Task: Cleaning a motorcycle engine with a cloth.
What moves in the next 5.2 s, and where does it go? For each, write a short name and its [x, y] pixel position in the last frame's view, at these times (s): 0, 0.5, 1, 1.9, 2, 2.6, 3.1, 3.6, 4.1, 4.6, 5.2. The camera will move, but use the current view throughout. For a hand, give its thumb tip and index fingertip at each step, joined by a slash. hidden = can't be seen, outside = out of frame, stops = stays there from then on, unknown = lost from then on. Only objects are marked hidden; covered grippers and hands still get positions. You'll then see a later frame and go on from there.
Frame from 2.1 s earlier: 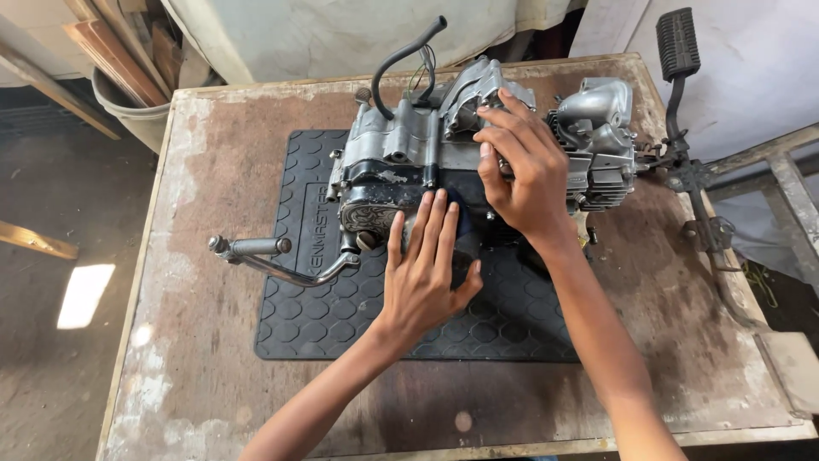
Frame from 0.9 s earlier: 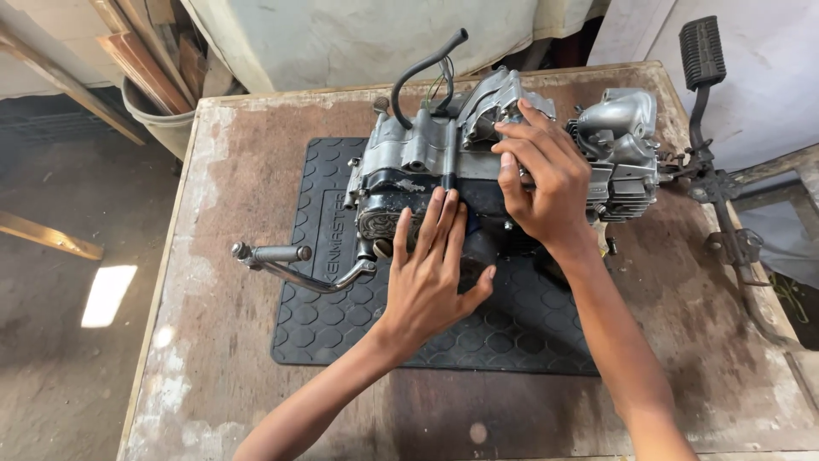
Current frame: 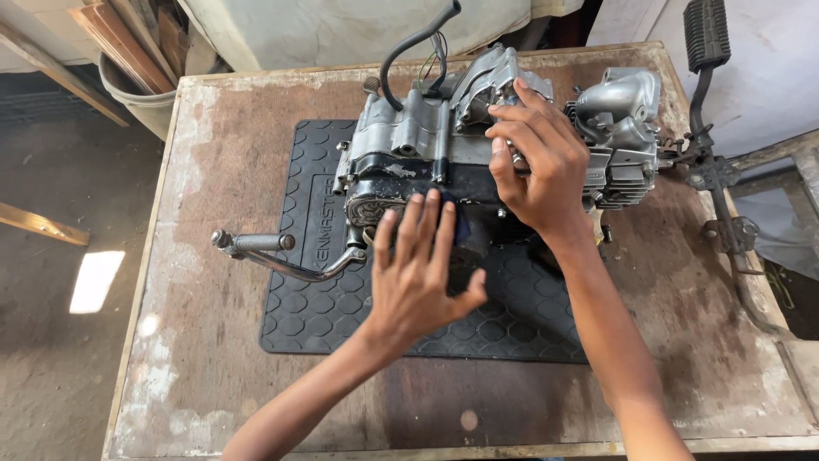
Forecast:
small dark blue cloth: [454, 227] [441, 223] [443, 222] [445, 201] [443, 205] [449, 244] [452, 241] [448, 232] [451, 242] [445, 234] [444, 232]
left hand: [480, 270]/[446, 203] [459, 241]/[459, 216] [455, 248]/[466, 220] [471, 201]/[470, 193] [469, 203]/[470, 197] [480, 243]/[480, 243] [479, 244]/[479, 235] [473, 233]/[473, 225] [475, 232]/[475, 228] [468, 221]/[469, 221] [468, 228]/[473, 225]

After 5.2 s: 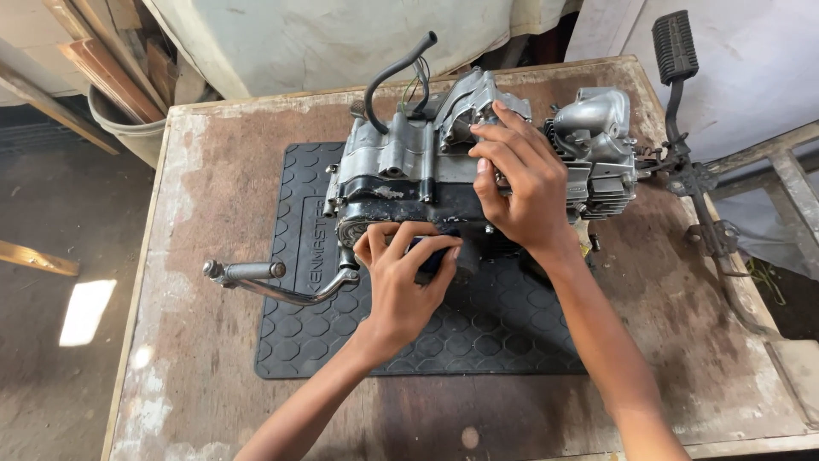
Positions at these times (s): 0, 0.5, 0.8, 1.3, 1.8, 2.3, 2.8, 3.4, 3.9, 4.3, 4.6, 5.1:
small dark blue cloth: [431, 247] [419, 248] [410, 221] [410, 225] [410, 224] [412, 223] [414, 227] [405, 224] [412, 233] [432, 256] stops
left hand: [454, 243]/[459, 240] [444, 243]/[446, 243] [438, 213]/[437, 205] [436, 214]/[434, 211] [437, 212]/[436, 205] [431, 224]/[436, 215] [431, 237]/[436, 222] [431, 206]/[433, 199] [439, 212]/[433, 222] [458, 237]/[450, 246] [454, 236]/[446, 252] [459, 245]/[444, 258]

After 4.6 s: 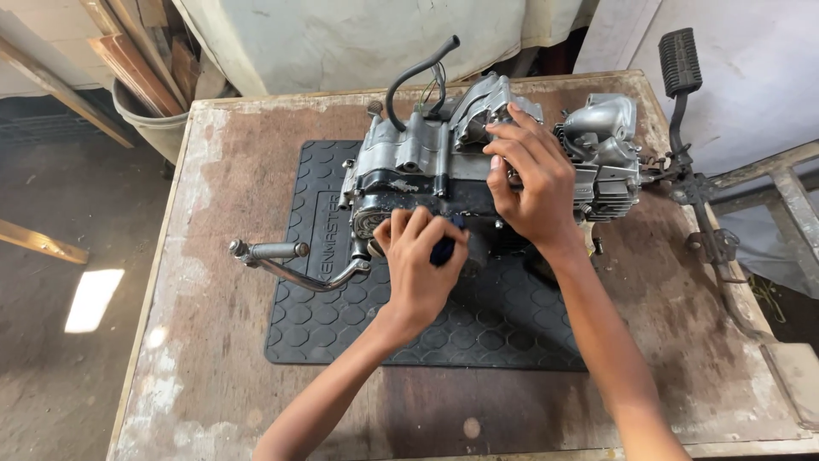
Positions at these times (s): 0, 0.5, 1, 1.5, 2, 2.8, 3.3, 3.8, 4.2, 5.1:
small dark blue cloth: [442, 247] [443, 248] [449, 249] [445, 254] [421, 244] [418, 220] [417, 235] [427, 251] [431, 257] [439, 221]
left hand: [466, 228]/[458, 243] [469, 238]/[455, 249] [474, 244]/[461, 254] [470, 249]/[458, 260] [446, 240]/[436, 245] [448, 208]/[435, 218] [447, 214]/[434, 232] [455, 234]/[440, 252] [455, 241]/[445, 261] [460, 212]/[450, 220]

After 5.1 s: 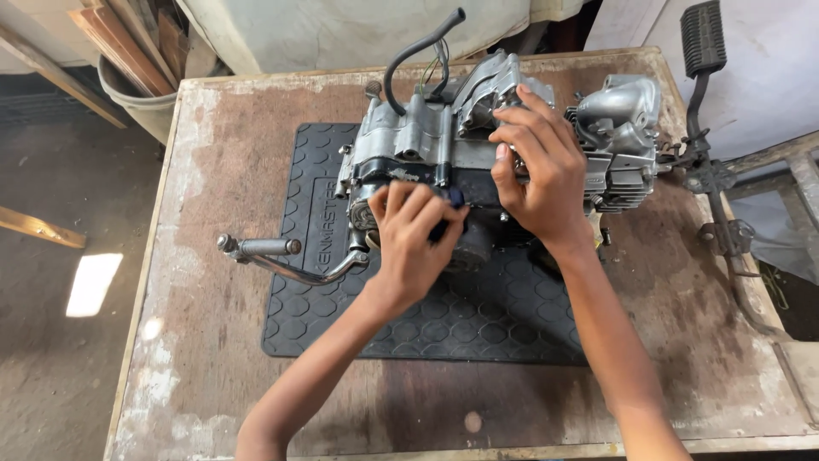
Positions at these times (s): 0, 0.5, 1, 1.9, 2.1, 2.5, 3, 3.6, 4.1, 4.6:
small dark blue cloth: [442, 218] [442, 210] [441, 215] [444, 251] [433, 229] [459, 264] [471, 257] [445, 229] [443, 238] [443, 241]
left hand: [464, 208]/[453, 217] [470, 185]/[456, 206] [466, 201]/[449, 218] [468, 234]/[453, 258] [456, 213]/[443, 234] [477, 252]/[469, 272] [489, 253]/[482, 271] [467, 222]/[460, 232] [466, 229]/[459, 240] [465, 231]/[456, 245]

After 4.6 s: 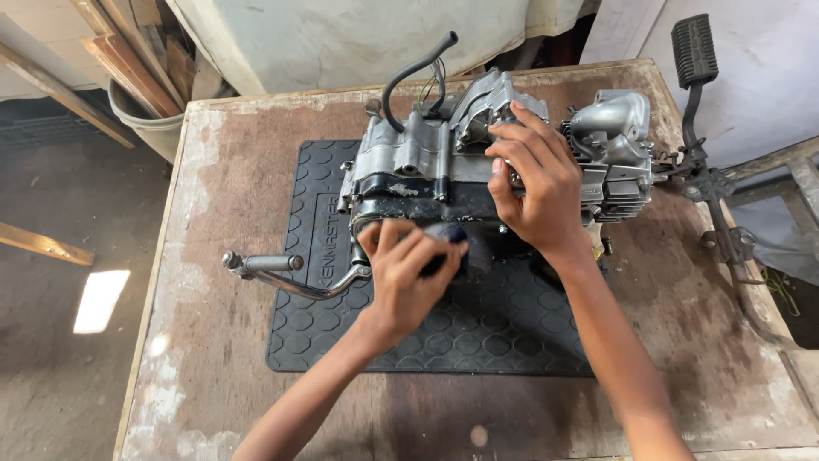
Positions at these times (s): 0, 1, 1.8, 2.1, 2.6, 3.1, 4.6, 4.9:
small dark blue cloth: [439, 252] [426, 236] [454, 262] [436, 229] [437, 231] [434, 225] [434, 224] [442, 225]
left hand: [461, 242]/[451, 256] [451, 224]/[446, 234] [472, 252]/[469, 268] [460, 216]/[455, 228] [460, 220]/[454, 230] [462, 211]/[455, 220] [459, 199]/[457, 203] [475, 226]/[463, 209]

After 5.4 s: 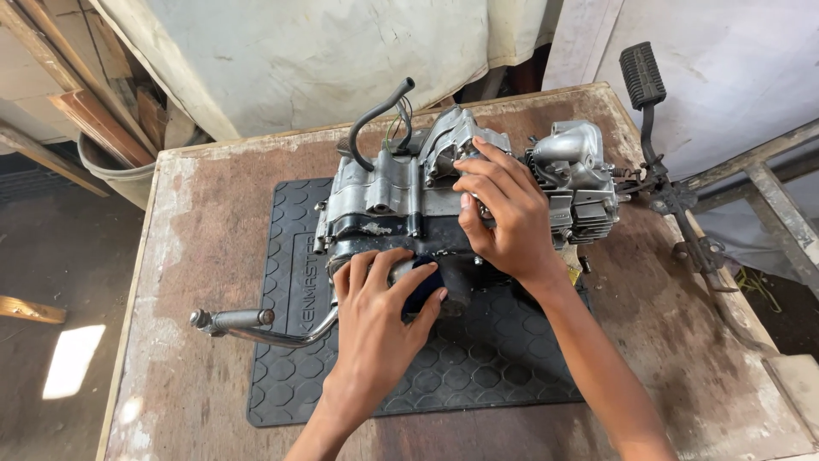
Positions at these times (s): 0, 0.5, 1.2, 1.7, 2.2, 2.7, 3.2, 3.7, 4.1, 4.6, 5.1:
small dark blue cloth: [422, 280] [418, 285] [416, 285] [443, 292] [428, 297] [412, 291] [417, 292] [417, 288] [413, 278] stops
left hand: [441, 293]/[434, 268] [436, 290]/[435, 242] [433, 283]/[427, 268] [435, 289]/[450, 270] [445, 320]/[450, 289] [449, 330]/[450, 292] [457, 326]/[459, 286] [458, 327]/[454, 286] [461, 313]/[453, 271] stops

